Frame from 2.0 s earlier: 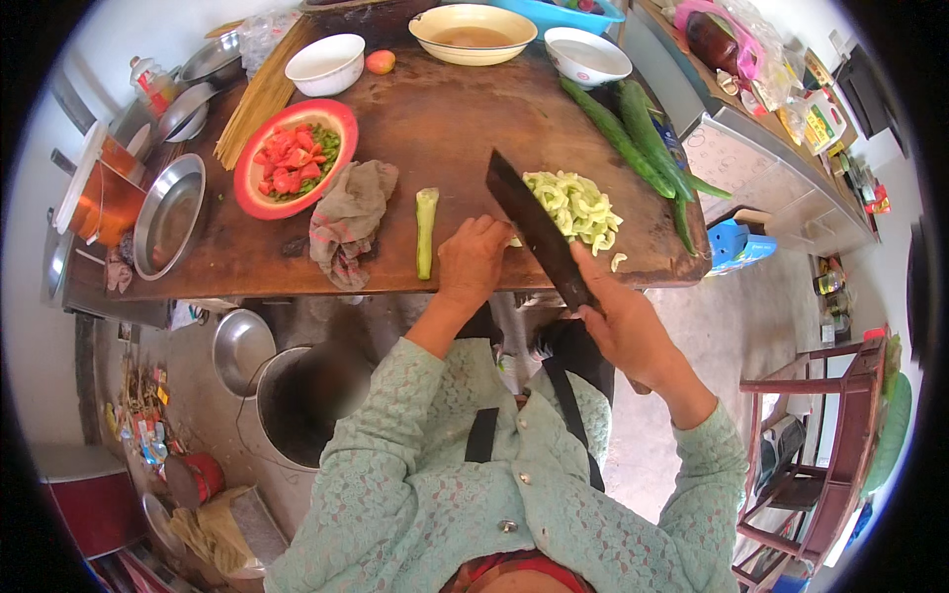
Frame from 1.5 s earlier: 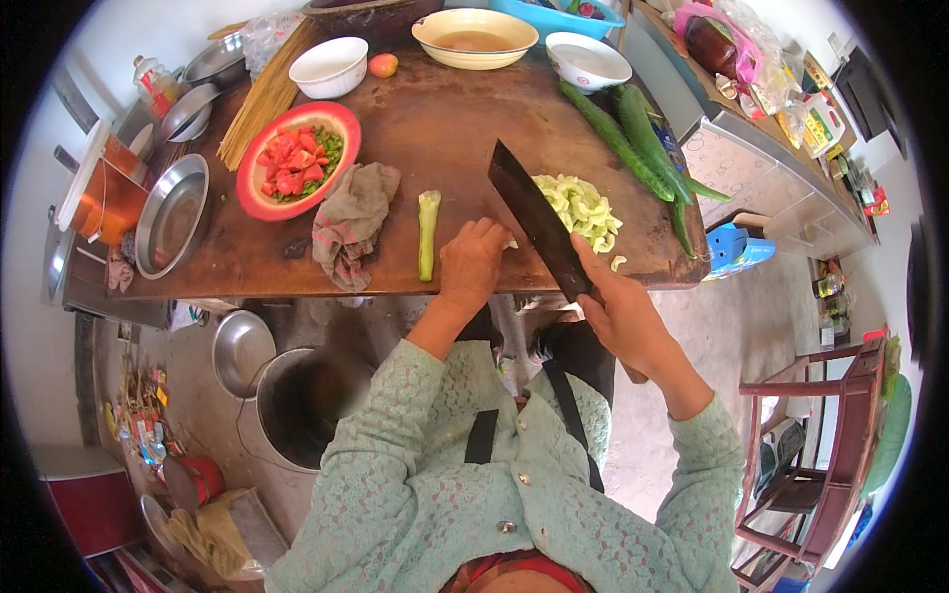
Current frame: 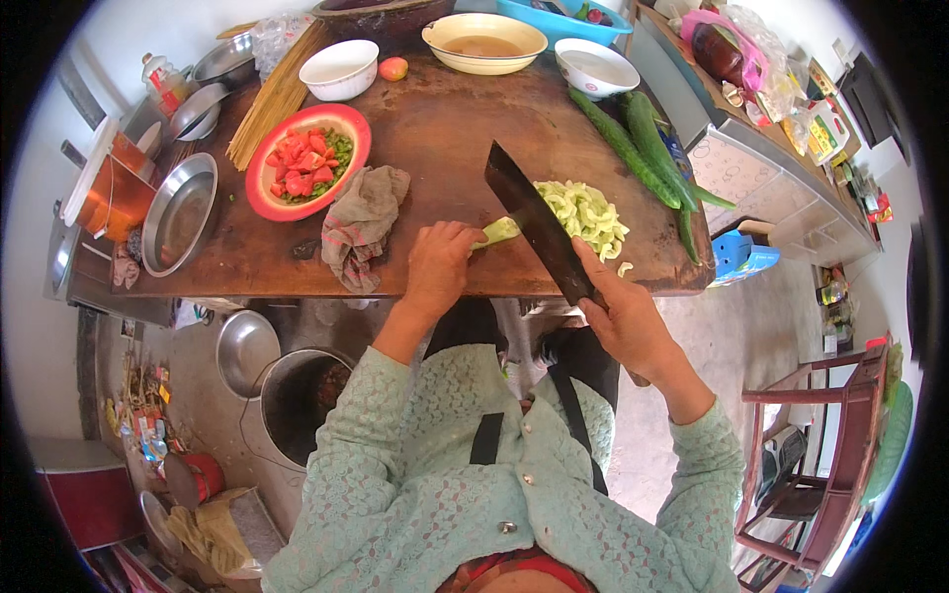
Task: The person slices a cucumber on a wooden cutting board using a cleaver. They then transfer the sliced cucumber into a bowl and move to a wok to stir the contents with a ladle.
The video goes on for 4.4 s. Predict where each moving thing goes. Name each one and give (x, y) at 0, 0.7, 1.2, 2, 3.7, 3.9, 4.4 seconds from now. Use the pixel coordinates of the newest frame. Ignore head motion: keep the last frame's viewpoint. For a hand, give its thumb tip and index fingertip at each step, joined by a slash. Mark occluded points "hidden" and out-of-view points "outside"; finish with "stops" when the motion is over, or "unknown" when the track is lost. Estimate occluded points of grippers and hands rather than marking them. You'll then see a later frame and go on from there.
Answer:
cleaver with wooden handle: (549, 242) (533, 246) (532, 246) (526, 248) (521, 253) (498, 250) (557, 247)
peeled cucumber strip: (483, 237) (483, 239) (485, 237) (484, 239) (485, 241) (469, 245) (508, 238)
left hand: (468, 251)/(480, 239) (474, 250)/(481, 237) (474, 250)/(481, 239) (475, 250)/(482, 239) (475, 251)/(478, 241) (463, 252)/(460, 238) (495, 242)/(500, 230)
right hand: (588, 308)/(584, 238) (574, 302)/(561, 237) (574, 302)/(559, 238) (572, 303)/(556, 242) (568, 312)/(547, 251) (557, 327)/(527, 266) (591, 303)/(584, 237)

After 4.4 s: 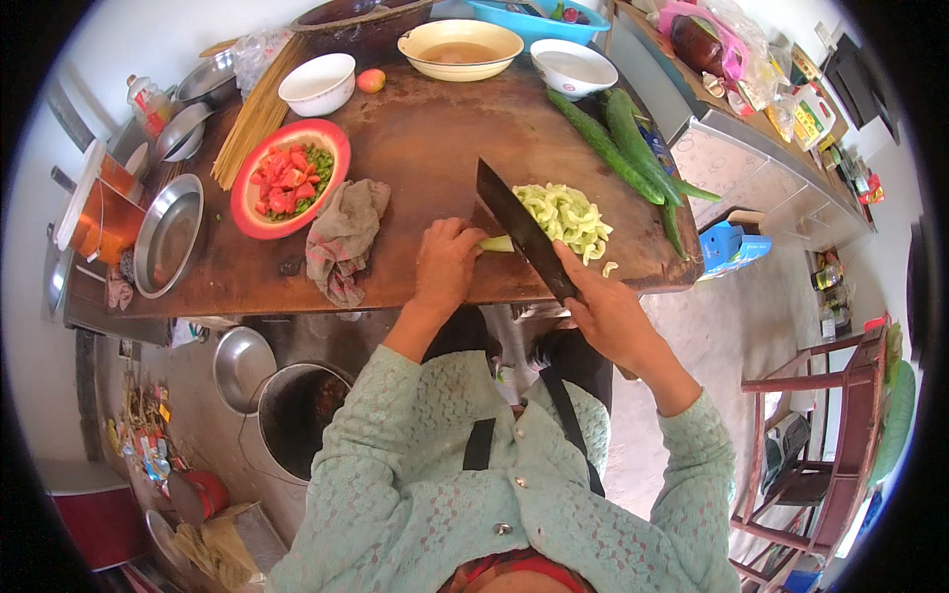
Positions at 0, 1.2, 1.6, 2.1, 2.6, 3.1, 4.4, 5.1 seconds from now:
cleaver with wooden handle: (537, 252) (516, 253) (519, 247) (506, 256) stops
peeled cucumber strip: (489, 245) (494, 247) (489, 247) (484, 248) (479, 248) hidden hidden (461, 235)
left hand: (477, 250)/(481, 237) (482, 249)/(488, 239) (477, 249)/(482, 241) (474, 251)/(480, 243) (471, 251)/(478, 243) (465, 248)/(468, 245) (458, 249)/(461, 239) (455, 246)/(457, 240)
right hand: (574, 305)/(563, 240) (562, 310)/(538, 250) (568, 307)/(545, 245) (557, 317)/(534, 253) (552, 321)/(532, 257) (547, 321)/(526, 259) (547, 325)/(522, 259) (555, 317)/(529, 249)

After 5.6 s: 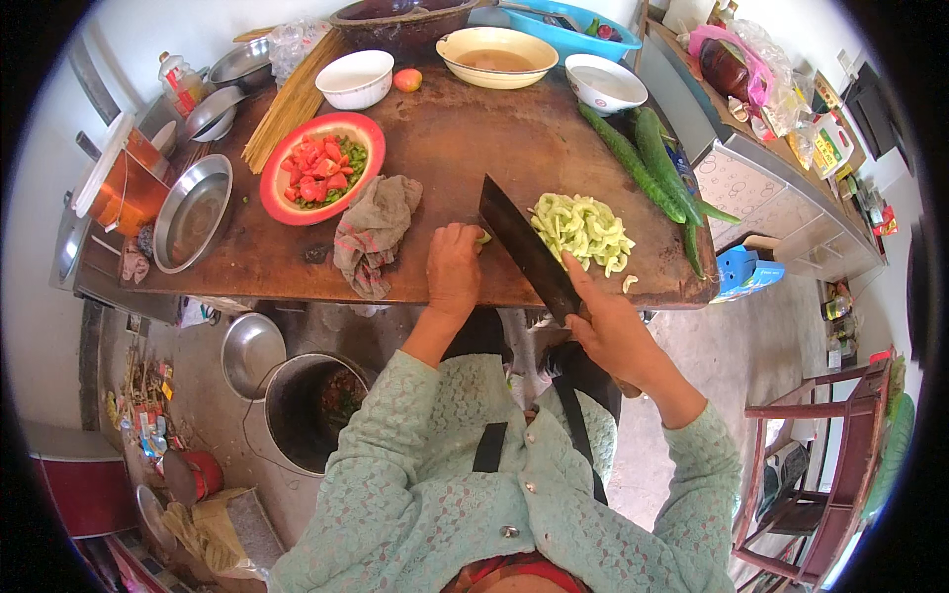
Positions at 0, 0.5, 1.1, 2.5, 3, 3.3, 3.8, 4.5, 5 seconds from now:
cleaver with wooden handle: (541, 267) (528, 269) (529, 260) (538, 257) (515, 265) (534, 261) (531, 267) (531, 263) (537, 256)
right hand: (576, 323)/(570, 251) (578, 336)/(558, 270) (583, 332)/(558, 273) (582, 328)/(571, 256) (569, 332)/(544, 268) (579, 328)/(567, 259) (568, 332)/(558, 265) (574, 330)/(561, 260) (574, 320)/(566, 251)

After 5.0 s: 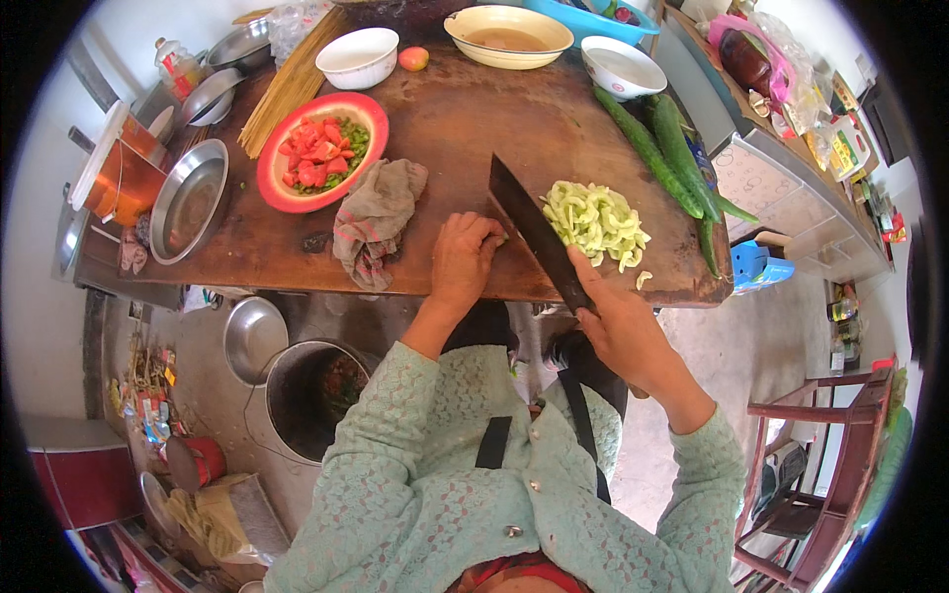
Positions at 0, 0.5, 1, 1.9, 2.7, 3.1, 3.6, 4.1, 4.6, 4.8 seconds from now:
cleaver with wooden handle: (549, 249) (541, 258) (554, 257) (599, 285) (605, 247) (680, 265) (705, 291) (608, 261) (483, 220) (476, 212)
left hand: (494, 239)/(495, 232) (494, 241)/(495, 235) (493, 238)/(494, 229) (576, 270)/(547, 193) (467, 106)/(458, 94) (506, 214)/(493, 188) (570, 221)/(540, 188) (473, 220)/(462, 200) (374, 217)/(384, 205) (372, 221)/(385, 207)
right hand: (586, 318)/(580, 246) (582, 327)/(575, 253) (598, 323)/(589, 262) (622, 325)/(625, 321) (655, 318)/(655, 294) (687, 325)/(693, 299) (709, 355)/(710, 334) (636, 315)/(629, 297) (511, 253)/(506, 247) (500, 237)/(495, 239)

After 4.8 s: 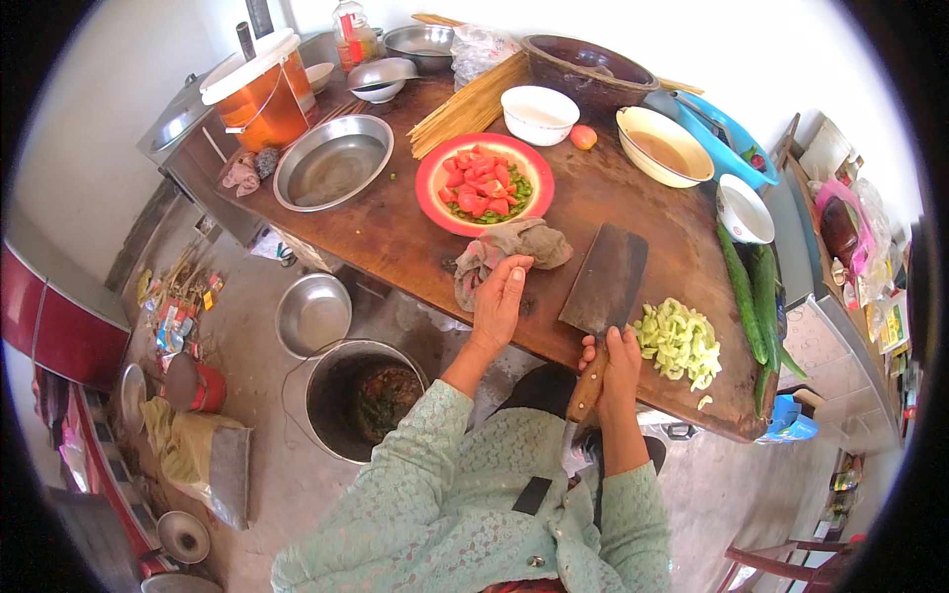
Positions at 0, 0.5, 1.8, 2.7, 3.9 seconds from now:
cleaver with wooden handle: (602, 298) (600, 295) (596, 267) (584, 262) (584, 262)
left hand: (519, 269)/(529, 261) (512, 271)/(525, 263) (538, 363)/(539, 321) (540, 349)/(541, 326) (624, 357)/(627, 321)
right hand: (614, 327)/(607, 326) (595, 334)/(620, 302) (555, 305)/(574, 286) (718, 424)/(738, 409) (718, 385)/(719, 383)

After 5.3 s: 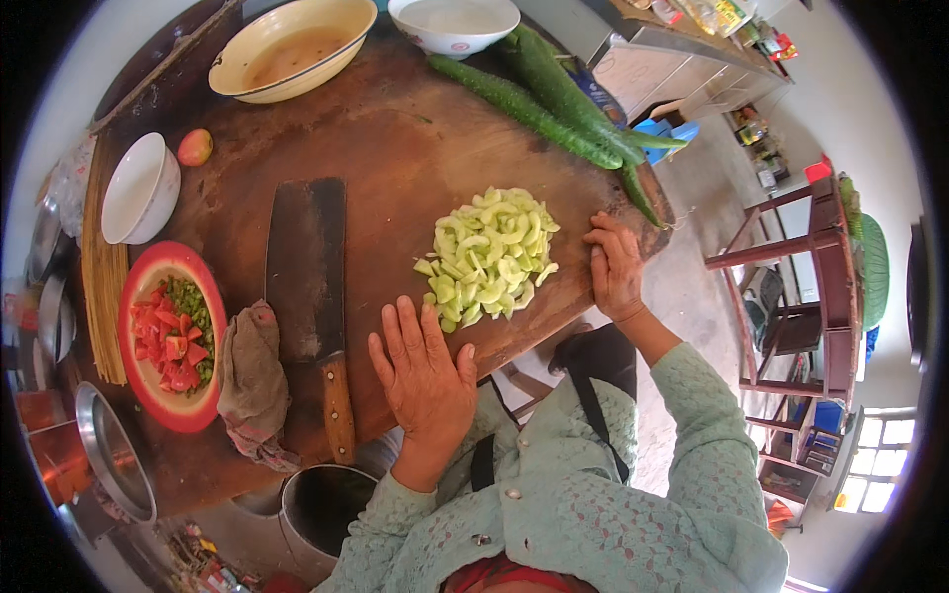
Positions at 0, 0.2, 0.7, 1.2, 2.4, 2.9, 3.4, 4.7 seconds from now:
thick whole green cucumber: (566, 101) (566, 101) (566, 101) (566, 101) (566, 101) (566, 101) (566, 101) (694, 73)
left hand: (466, 348)/(425, 309) (462, 350)/(418, 309) (452, 353)/(401, 304) (445, 353)/(400, 306) (434, 332)/(411, 316) (422, 334)/(407, 326) stops
right hand: (595, 249)/(588, 241) (596, 253)/(587, 243) (593, 263)/(585, 252) (586, 263)/(581, 249) (583, 241)/(579, 233) (577, 245)/(576, 236) (594, 155)/(617, 115) (693, 142)/(677, 138)

